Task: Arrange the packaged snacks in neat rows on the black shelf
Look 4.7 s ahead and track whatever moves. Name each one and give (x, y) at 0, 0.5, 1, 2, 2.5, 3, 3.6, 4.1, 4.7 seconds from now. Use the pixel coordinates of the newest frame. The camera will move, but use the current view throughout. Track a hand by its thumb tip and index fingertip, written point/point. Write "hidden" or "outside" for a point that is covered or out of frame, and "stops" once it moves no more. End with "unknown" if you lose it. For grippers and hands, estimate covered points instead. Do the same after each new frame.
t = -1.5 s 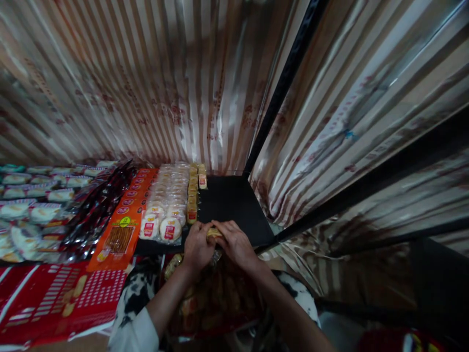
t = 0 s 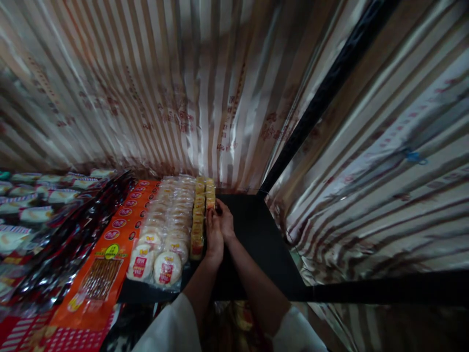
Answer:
small yellow snack packet: hidden hidden hidden hidden hidden outside (226, 267) (214, 213) (210, 209)
left hand: (214, 216)/(213, 208) (214, 215)/(212, 206) (214, 214)/(211, 206) outside outside/(169, 348) (177, 351)/(184, 331) (222, 278)/(220, 257) (217, 231)/(213, 220) (215, 224)/(212, 215)
right hand: (213, 210)/(214, 200) (213, 208)/(214, 198) (219, 196)/(213, 194) outside outside outside/(206, 340) (225, 268)/(226, 256) (215, 219)/(216, 213) (214, 215)/(218, 205)

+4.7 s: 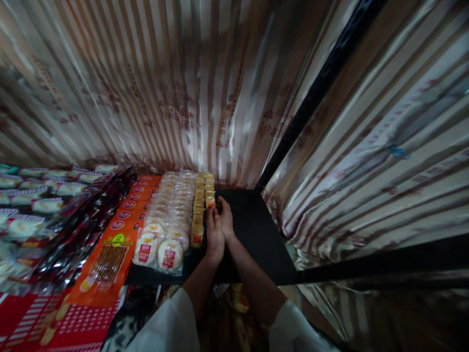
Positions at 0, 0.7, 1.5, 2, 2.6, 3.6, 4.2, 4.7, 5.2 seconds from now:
small yellow snack packet: hidden hidden hidden hidden (197, 311) (223, 319) (227, 295) (227, 263) (218, 219)
left hand: (215, 216)/(212, 208) (214, 215)/(213, 207) (216, 329)/(219, 304) (167, 317)/(173, 300) unknown
right hand: (214, 208)/(218, 199) (212, 209)/(212, 201) (222, 301)/(213, 286) (200, 351)/(189, 330) (214, 318)/(210, 299) (234, 317)/(232, 294) (243, 286)/(240, 268) (232, 264)/(233, 254) (220, 223)/(221, 213)

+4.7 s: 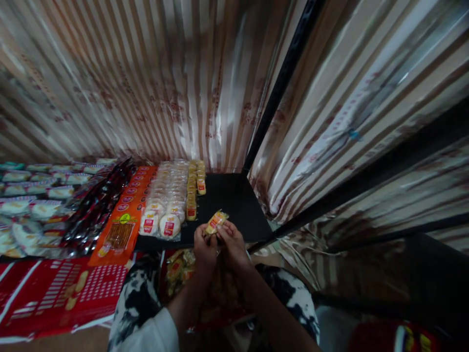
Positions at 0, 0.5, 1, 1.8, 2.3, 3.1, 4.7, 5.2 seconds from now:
small yellow snack packet: (215, 224) (209, 196) (201, 189) (201, 188) (201, 190) (201, 194) stops
left hand: (213, 235)/(208, 226) (211, 218)/(210, 209) (206, 203)/(203, 196) (206, 202)/(203, 195) (206, 203)/(205, 195) (210, 227)/(212, 219) (188, 258)/(189, 250) (199, 266)/(199, 256)
right hand: (219, 225)/(220, 220) (210, 199)/(211, 192) (206, 195)/(204, 185) (206, 195)/(204, 187) (206, 196)/(204, 188) (216, 215)/(214, 208) unknown

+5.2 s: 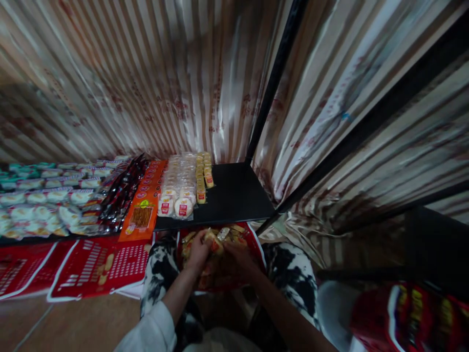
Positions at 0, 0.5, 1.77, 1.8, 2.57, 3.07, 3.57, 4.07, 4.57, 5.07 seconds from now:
small yellow snack packet: (213, 241) (220, 223) (210, 182) stops
left hand: (212, 240)/(211, 232) (221, 225)/(219, 211) (215, 191)/(211, 186) (215, 191)/(211, 186) (216, 195)/(212, 188) (215, 194)/(213, 188) (218, 217)/(221, 213) (222, 241)/(225, 236) (223, 234)/(227, 232) (223, 237)/(227, 232)
right hand: (223, 245)/(219, 245) (223, 228)/(221, 221) (212, 185)/(213, 181) (212, 185)/(213, 181) (214, 190)/(214, 182) (214, 190)/(212, 184) (226, 201)/(223, 198) (230, 238)/(225, 232) (227, 233)/(225, 229) (225, 230)/(223, 228)

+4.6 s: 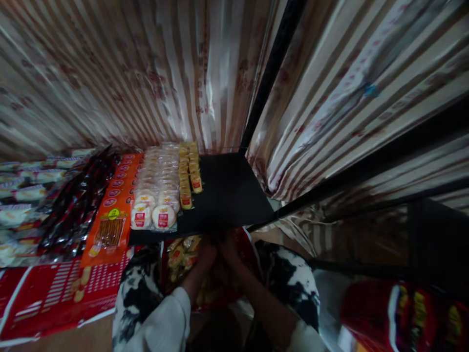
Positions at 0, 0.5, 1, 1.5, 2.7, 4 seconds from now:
small yellow snack packet: hidden hidden (207, 255) (203, 278) (198, 190) (196, 187)
left hand: (213, 239)/(218, 235) (214, 243)/(218, 236) (209, 255)/(211, 252) unknown
right hand: (218, 236)/(216, 230) (216, 234)/(214, 231) (217, 255)/(211, 250) (213, 278)/(202, 253) (203, 197)/(203, 191) (200, 193)/(200, 188)

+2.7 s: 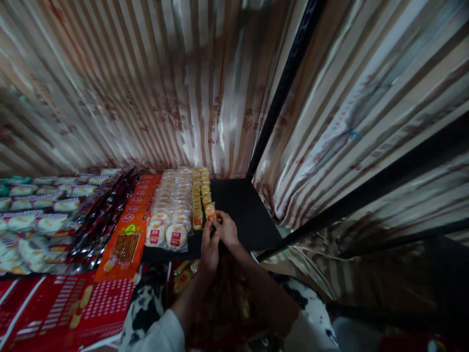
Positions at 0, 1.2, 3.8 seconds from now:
left hand: (217, 230)/(211, 220) (211, 222)/(209, 215) (230, 266)/(226, 252)
right hand: (213, 219)/(213, 213) (210, 214)/(210, 210) (241, 277)/(240, 268)

